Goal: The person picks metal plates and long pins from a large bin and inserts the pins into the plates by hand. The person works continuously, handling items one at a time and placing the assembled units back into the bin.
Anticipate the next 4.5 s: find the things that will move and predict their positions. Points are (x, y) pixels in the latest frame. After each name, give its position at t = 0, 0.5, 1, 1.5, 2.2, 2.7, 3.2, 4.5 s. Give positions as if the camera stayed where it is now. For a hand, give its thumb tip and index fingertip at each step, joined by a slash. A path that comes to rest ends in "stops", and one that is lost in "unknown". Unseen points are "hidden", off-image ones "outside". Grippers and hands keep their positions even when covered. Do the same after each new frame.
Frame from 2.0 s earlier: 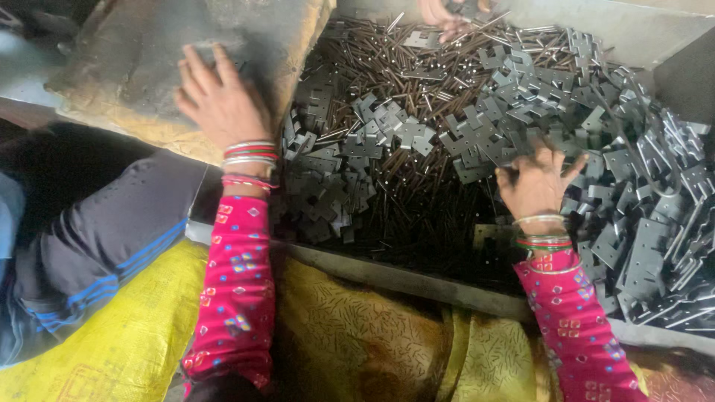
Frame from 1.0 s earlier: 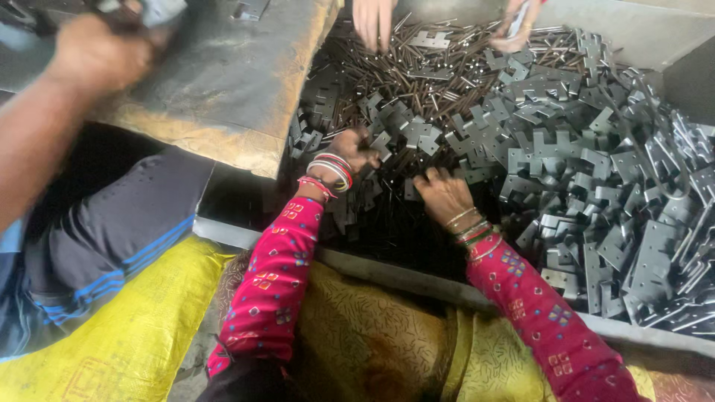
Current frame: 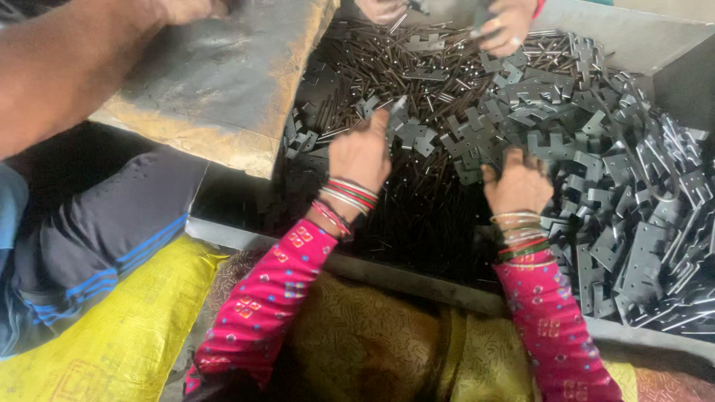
notched steel hinge plate: (394, 116) (188, 102) (198, 91) hidden hidden hidden hidden hidden
notched steel hinge plate: (398, 114) (198, 106) (211, 93) hidden hidden hidden hidden hidden
notched steel hinge plate: hidden hidden (533, 180) (387, 194) (390, 197) (481, 174) (326, 67) hidden
notched steel hinge plate: hidden hidden hidden hidden (369, 103) (400, 128) (328, 60) hidden
left hand: (373, 143)/(380, 123) (267, 85)/(236, 53) (331, 154)/(331, 156) (337, 122)/(332, 116) (361, 116)/(368, 98) (401, 135)/(399, 124) (309, 113)/(309, 77) (359, 126)/(347, 115)
right hand: (485, 168)/(514, 158) (484, 164)/(494, 160) (588, 152)/(540, 144) (404, 195)/(391, 188) (410, 201)/(393, 188) (490, 149)/(478, 150) (445, 158)/(461, 136) (413, 163)/(415, 160)

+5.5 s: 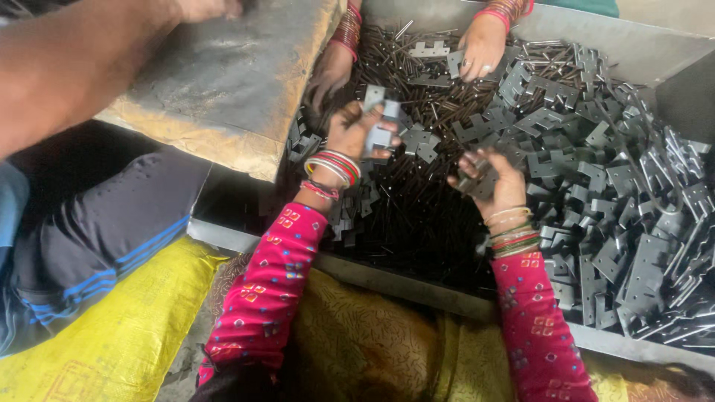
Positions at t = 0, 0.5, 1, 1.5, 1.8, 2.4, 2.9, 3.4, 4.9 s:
notched steel hinge plate: (380, 121) (315, 61) (196, 66) (196, 66) hidden hidden hidden hidden hidden
notched steel hinge plate: (481, 176) (312, 67) (205, 69) (205, 69) hidden hidden hidden hidden hidden
notched steel hinge plate: hidden hidden hidden (392, 121) (394, 124) (424, 133) (291, 42) (211, 80) (211, 80)
notched steel hinge plate: hidden hidden hidden (479, 156) (433, 165) (471, 181) (291, 49) (225, 84) (225, 84)
left hand: (383, 112)/(386, 119) (298, 121)/(294, 86) (364, 143)/(365, 130) (382, 158)/(387, 152) (376, 141)/(386, 132) (422, 150)/(423, 127) (265, 78)/(272, 48) (362, 146)/(359, 143) (394, 128)/(392, 115)
right hand: (486, 150)/(479, 151) (472, 156)/(491, 146) (473, 162)/(490, 150) (459, 158)/(461, 154) (445, 175)/(439, 161) (485, 156)/(466, 156) (489, 170)/(510, 169) (468, 169)/(475, 165) (480, 170)/(467, 164)

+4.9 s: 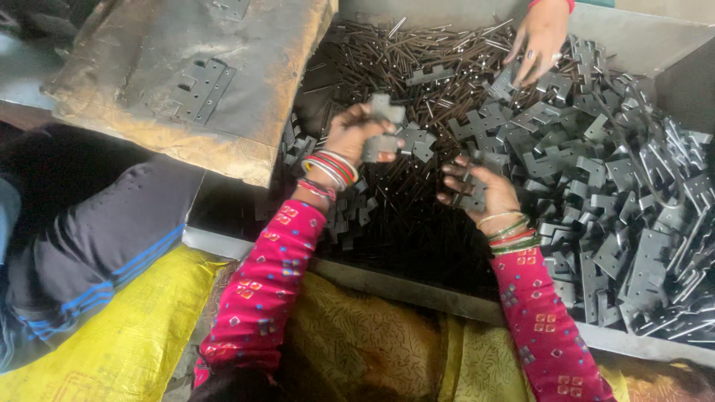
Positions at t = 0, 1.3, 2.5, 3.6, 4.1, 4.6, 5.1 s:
notched steel hinge plate: (383, 126) (201, 90) stops
notched steel hinge plate: (471, 188) (218, 92) stops
notched steel hinge plate: hidden hidden (367, 102) (259, 47) (171, 87) hidden hidden
notched steel hinge plate: hidden (512, 151) (433, 168) (256, 53) (186, 89) hidden hidden
notched steel hinge plate: hidden hidden hidden hidden (471, 157) (480, 182) (404, 206)
left hand: (384, 126)/(382, 112) (372, 145)/(367, 137) (373, 115)/(368, 106) (238, 83)/(241, 54) (300, 83)/(291, 66) (361, 183)/(358, 179) (358, 132)/(362, 116)
right hand: (473, 165)/(460, 159) (505, 153)/(507, 150) (414, 170)/(421, 164) (489, 174)/(494, 154) (475, 149)/(481, 148) (519, 150)/(474, 159) (409, 225)/(413, 212)

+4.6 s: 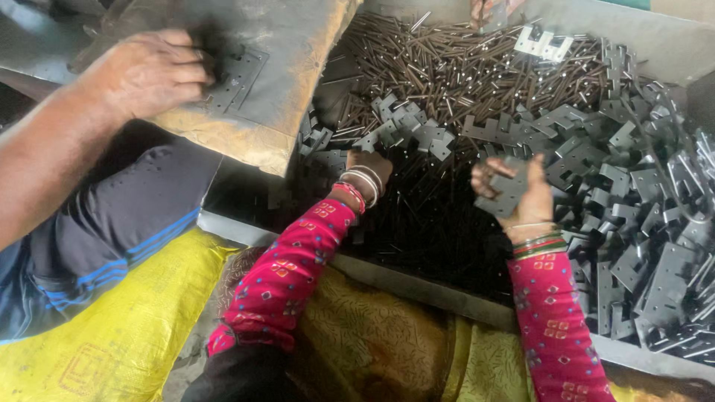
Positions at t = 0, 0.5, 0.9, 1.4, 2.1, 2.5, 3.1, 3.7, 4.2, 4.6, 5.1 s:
notched steel hinge plate: (503, 186) (422, 206) (498, 199) (437, 147) (256, 79) (256, 79) (256, 79) hidden hidden hidden hidden
notched steel hinge plate: hidden (372, 118) (420, 128) (432, 144) (243, 77) (243, 77) (243, 77) hidden hidden hidden hidden
notched steel hinge plate: hidden hidden hidden hidden hidden (537, 161) (403, 201) (507, 185) (463, 167) (430, 185) (431, 179)
notched steel hinge plate: hidden hidden hidden hidden hidden hidden (387, 155) (396, 118) (455, 169) (418, 187) (420, 182)
left hand: (381, 180)/(378, 176) (382, 129)/(388, 113) (412, 139)/(419, 121) (427, 170)/(420, 164) (342, 95)/(332, 65) (373, 181)/(372, 181) (390, 143)/(387, 132) (393, 103)/(394, 101) (450, 189)/(438, 181) (433, 176)/(437, 170) (430, 169)/(429, 177)
right hand: (548, 156)/(499, 162) (426, 225)/(432, 213) (506, 173)/(497, 171) (456, 181)/(473, 174) (476, 165)/(485, 158) (582, 144)/(532, 147) (409, 220)/(416, 203) (514, 157)/(504, 156) (479, 162)/(438, 169) (471, 168)/(439, 170) (452, 183)/(447, 171)

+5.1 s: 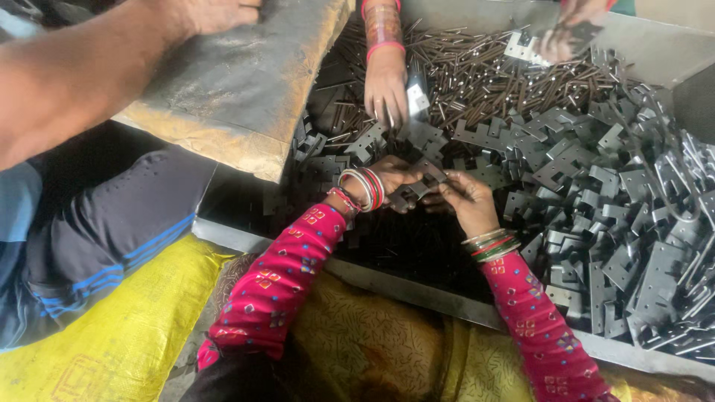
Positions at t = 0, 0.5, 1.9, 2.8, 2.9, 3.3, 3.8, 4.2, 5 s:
notched steel hinge plate: (422, 183) (386, 110) (200, 60) hidden hidden hidden hidden hidden hidden
notched steel hinge plate: (412, 186) (381, 109) (195, 57) hidden hidden hidden hidden hidden hidden
notched steel hinge plate: hidden hidden hidden (439, 168) (434, 161) (321, 65) (209, 80) stops
notched steel hinge plate: hidden hidden (399, 210) (441, 174) (438, 166) (321, 69) (230, 83) stops
notched steel hinge plate: hidden hidden hidden hidden hidden hidden (503, 154) (528, 175) (474, 175)
left hand: (421, 173)/(420, 181) (359, 133)/(363, 122) (361, 181)/(368, 172) (429, 183)/(428, 159) (422, 173)/(423, 152) (322, 102)/(306, 77) (357, 124)/(355, 104) (425, 167)/(445, 147) (408, 161)/(425, 139)
right hand: (443, 187)/(438, 175) (461, 180)/(469, 170) (403, 226)/(408, 215) (461, 180)/(468, 174) (462, 184)/(481, 177) (466, 184)/(480, 176) (509, 157)/(510, 156) (526, 165)/(516, 157) (463, 184)/(476, 178)

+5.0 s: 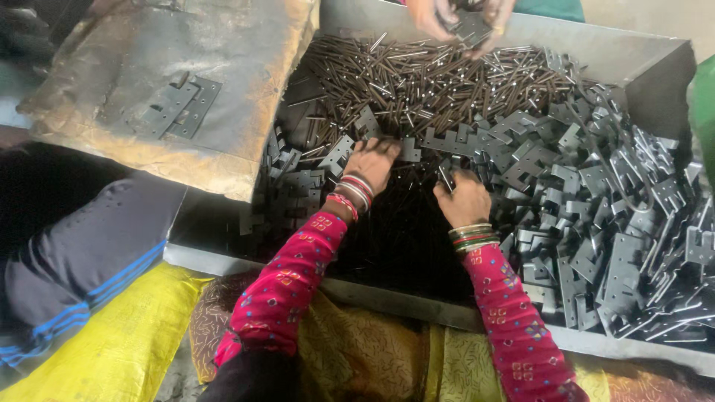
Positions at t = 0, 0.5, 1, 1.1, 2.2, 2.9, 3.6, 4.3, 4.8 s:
notched steel hinge plate: (447, 176) (496, 186) (441, 175) (438, 168) (176, 113) (176, 113) hidden hidden hidden
notched steel hinge plate: (404, 150) (404, 146) (434, 172) (432, 163) (163, 111) (163, 111) hidden hidden hidden
notched steel hinge plate: hidden hidden hidden hidden (456, 190) (448, 172) (509, 175) (284, 83) (182, 92)
notched steel hinge plate: hidden hidden hidden hidden (347, 148) (361, 117) (387, 135) (287, 76) (170, 85)
left hand: (383, 168)/(397, 145) (401, 144)/(395, 141) (435, 188)/(430, 176) (421, 179)/(418, 170) (338, 166)/(337, 166) (351, 128)/(346, 117) (385, 133)/(386, 133) (263, 113)/(263, 96) (321, 125)/(314, 119)
right hand: (437, 187)/(449, 179) (509, 160)/(496, 161) (456, 174)/(443, 169) (449, 177)/(451, 169) (493, 175)/(494, 178) (445, 176)/(440, 168) (488, 168)/(487, 173) (478, 197)/(488, 182) (492, 204)/(496, 188)

